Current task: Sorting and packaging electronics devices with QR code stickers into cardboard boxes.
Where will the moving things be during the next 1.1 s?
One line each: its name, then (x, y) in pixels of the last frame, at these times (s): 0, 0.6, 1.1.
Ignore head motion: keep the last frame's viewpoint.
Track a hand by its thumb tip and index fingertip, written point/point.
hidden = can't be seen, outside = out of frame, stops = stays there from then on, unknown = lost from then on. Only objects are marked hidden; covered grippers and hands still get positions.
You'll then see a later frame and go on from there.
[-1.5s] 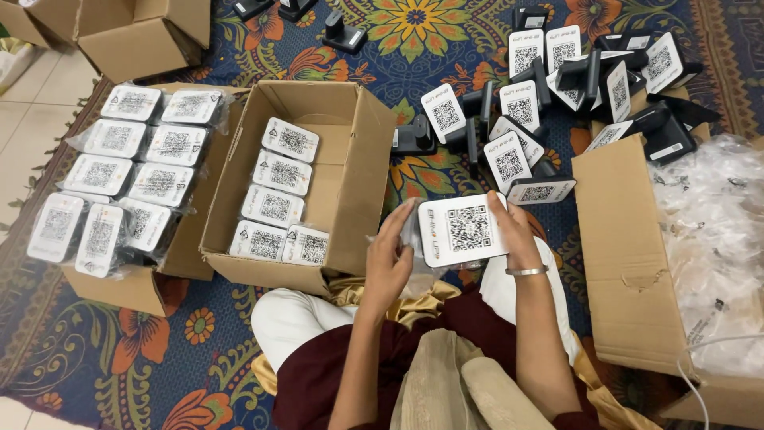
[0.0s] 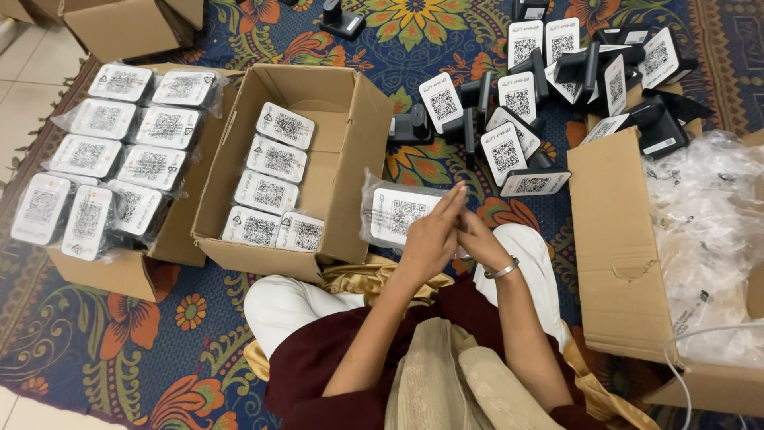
white QR code stand with black base: (409, 216) (415, 244) (403, 239)
clear plastic bag: (402, 213) (424, 231) (411, 224)
left hand: (447, 227)/(461, 185) (403, 226)/(386, 193) (381, 199)/(388, 200)
right hand: (449, 224)/(443, 205) (419, 227)/(419, 224) (436, 234)/(432, 225)

